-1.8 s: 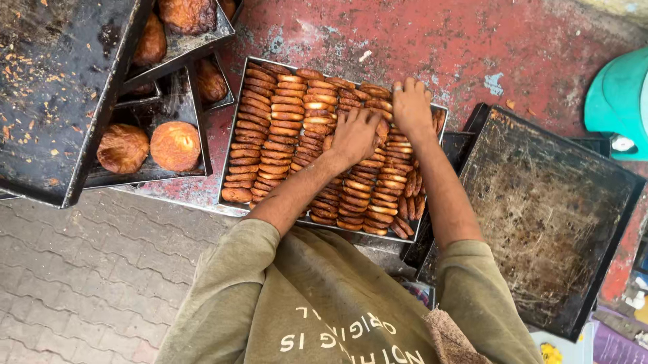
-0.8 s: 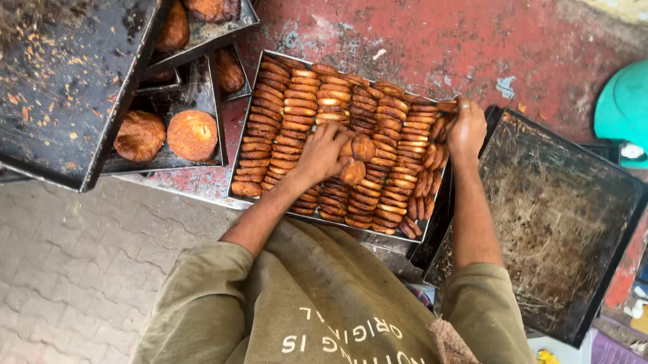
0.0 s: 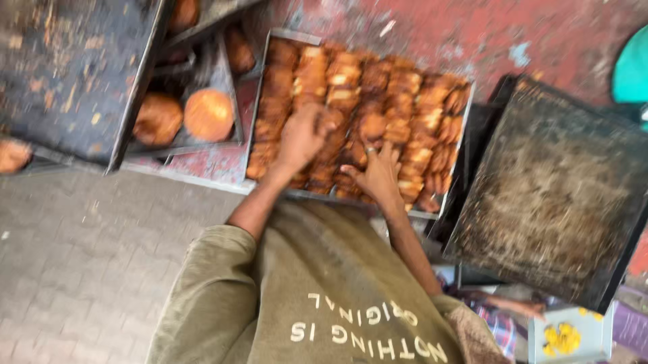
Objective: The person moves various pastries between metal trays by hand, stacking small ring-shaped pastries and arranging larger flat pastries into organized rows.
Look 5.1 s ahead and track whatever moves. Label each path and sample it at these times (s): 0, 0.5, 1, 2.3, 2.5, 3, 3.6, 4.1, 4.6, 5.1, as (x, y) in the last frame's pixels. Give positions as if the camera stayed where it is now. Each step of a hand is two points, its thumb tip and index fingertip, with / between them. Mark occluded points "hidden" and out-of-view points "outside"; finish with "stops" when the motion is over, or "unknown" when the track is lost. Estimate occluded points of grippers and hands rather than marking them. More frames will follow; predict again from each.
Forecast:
dark crumb-covered baking tray: (71, 71) (71, 71) (71, 71) (71, 71) (71, 71) (71, 71) (71, 71) (71, 71) (71, 71) (112, 11)
small browned pastry: (359, 154) (359, 154) (359, 154) (315, 187) (316, 189) hidden hidden hidden hidden hidden
small browned pastry: (373, 125) (373, 125) (373, 125) (373, 125) (373, 125) (359, 128) (329, 197) (340, 192) (324, 193) hidden
left hand: (329, 129)/(324, 115) (245, 209)/(252, 190) (248, 203)/(253, 195) (272, 204)/(278, 192) (285, 203)/(287, 196) (299, 202)/(301, 191) (314, 194)/(328, 179) (319, 201)/(325, 194) (311, 217)/(313, 190) (12, 5)/outside
right hand: (353, 164)/(368, 137) (285, 208)/(291, 184) (279, 199)/(285, 190) (314, 192)/(312, 184) (314, 194)/(312, 187) (337, 154)/(343, 146) (336, 182)/(333, 184) (339, 197)/(345, 177) (331, 173)/(340, 159) (156, 70)/(167, 22)

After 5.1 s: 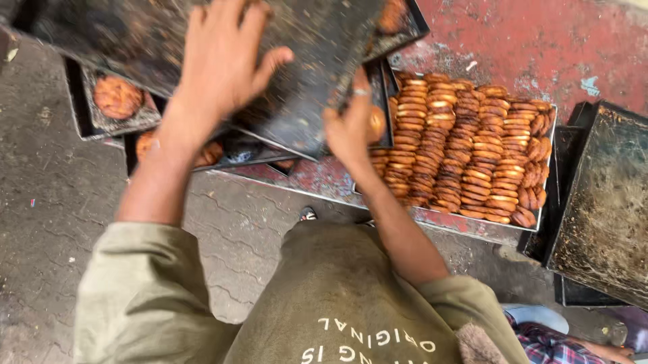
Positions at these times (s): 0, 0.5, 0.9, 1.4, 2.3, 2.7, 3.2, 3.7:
dark crumb-covered baking tray: (273, 51) (274, 67) (241, 75) stops
round golden pastry: hidden hidden (261, 54) (307, 101) (471, 189) (464, 192) hidden hidden
round golden pastry: hidden hidden (238, 38) (260, 24) (451, 194) (435, 187) hidden hidden
right hand: (337, 103)/(361, 63) (385, 147)/(395, 102) (289, 89)/(302, 49) (305, 128)/(324, 86) (452, 195)/(460, 178) (461, 191)/(465, 183) (452, 188)/(459, 177) (452, 171)/(461, 163)

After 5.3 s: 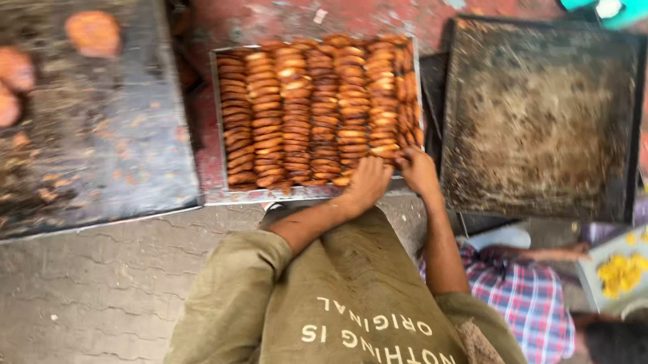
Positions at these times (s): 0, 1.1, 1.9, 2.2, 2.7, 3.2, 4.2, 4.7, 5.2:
dark crumb-covered baking tray: (86, 116) (86, 116) (86, 116) (86, 116) (86, 116) (86, 116) (171, 130) (577, 139) (621, 190)
round golden pastry: (93, 33) (125, 66) (199, 156) (200, 186) (56, 150) (28, 130) hidden hidden hidden
stack of dark brown pastries: hidden hidden hidden (13, 117) outside (39, 152) (355, 176) outside outside
left hand: (383, 176)/(383, 170) (131, 67)/(105, 47) (189, 160)/(180, 157) (224, 211)/(208, 195) (58, 161)/(4, 135) (33, 145)/outside (37, 224)/(31, 219) (471, 153)/(454, 151) (554, 242)/(539, 230)
right hand: (399, 157)/(400, 152) (299, 136)/(313, 119) (408, 192)/(401, 182) (414, 169)/(419, 160) (57, 134)/(21, 79) (107, 163)/(83, 119) (345, 178)/(371, 148) outside outside

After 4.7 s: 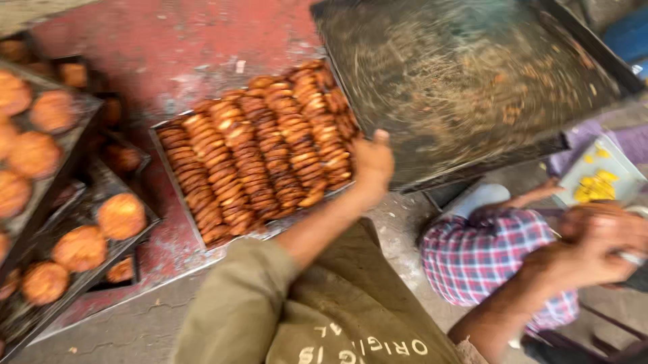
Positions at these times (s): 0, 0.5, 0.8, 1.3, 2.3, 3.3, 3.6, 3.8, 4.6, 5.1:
dark crumb-covered baking tray: (466, 81) (532, 116) (415, 135) stops
baking tray of round flat pastries: (30, 152) (30, 152) (30, 152) outside outside outside outside outside outside outside
stack of dark brown pastries: (597, 224) (549, 166) (335, 203) (107, 283) (111, 296) (72, 280) (79, 300) (56, 299) (212, 185) (237, 185)
left hand: (383, 128)/(372, 131) (497, 189)/(483, 181) (197, 187)/(189, 188) (76, 334)/(40, 348) (126, 277)/(69, 241) (70, 281)/outside (80, 254)/(5, 238) (41, 221)/(54, 209) (153, 313)/(139, 307) (242, 189)/(242, 174)
right hand: (600, 206)/(596, 227) (560, 155)/(569, 140) (344, 188)/(342, 171) (152, 276)/(142, 238) (171, 291)/(154, 249) (135, 284)/(112, 226) (146, 296)/(95, 241) (114, 315)/(27, 246) (233, 206)/(228, 129) (253, 198)/(236, 143)

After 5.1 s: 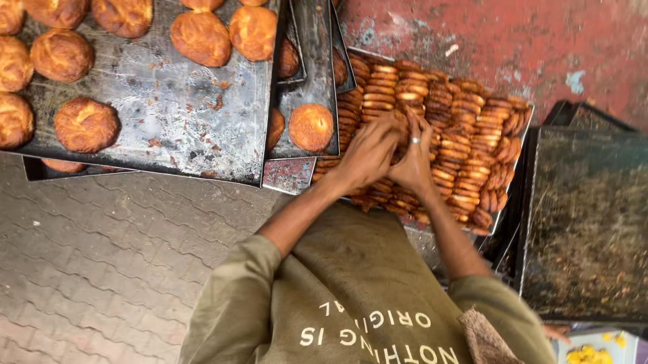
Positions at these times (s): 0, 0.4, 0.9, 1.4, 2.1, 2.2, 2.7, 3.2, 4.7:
stack of dark brown pastries: (400, 142) (392, 136) (386, 136) (379, 104) (373, 91) (375, 89) hidden hidden hidden
stack of golden pastries: hidden hidden hidden hidden hidden hidden (206, 44) (182, 59) outside
row of stacked golden pastries: hidden hidden hidden hidden hidden hidden (247, 33) outside outside
left hand: (388, 147)/(400, 136) (394, 108)/(397, 92) (400, 109)/(403, 105) (384, 99)/(386, 95) (344, 138)/(343, 131) (328, 154)/(326, 147) (229, 62)/(193, 6) (180, 65)/(164, 25) outside
right hand: (373, 158)/(413, 109) (374, 161)/(404, 109) (357, 159)/(403, 122) (355, 132)/(396, 83) (352, 124)/(394, 76) (356, 120)/(408, 76) (243, 69)/(246, 4) (251, 35)/outside (197, 12)/outside

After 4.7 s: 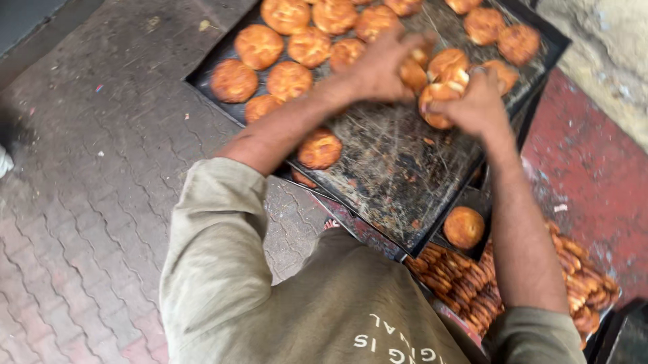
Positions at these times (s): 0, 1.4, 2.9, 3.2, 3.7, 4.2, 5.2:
stack of golden pastries: (413, 69) (440, 80) hidden hidden hidden hidden hidden
row of stacked golden pastries: (443, 99) (436, 156) (398, 145) (390, 135) (402, 134) (453, 137) (462, 234)
left hand: (411, 94)/(426, 39) (434, 115)/(447, 48) (426, 95)/(435, 91) (426, 80)/(421, 83) (436, 73)/(441, 71) (468, 41)/(480, 26) (467, 207)/(476, 190)
right hand: (423, 112)/(458, 88) (427, 170)/(440, 146) (372, 186)/(427, 102) (363, 181)/(417, 103) (372, 172)/(428, 87) (423, 179)/(475, 120) (442, 264)/(502, 219)

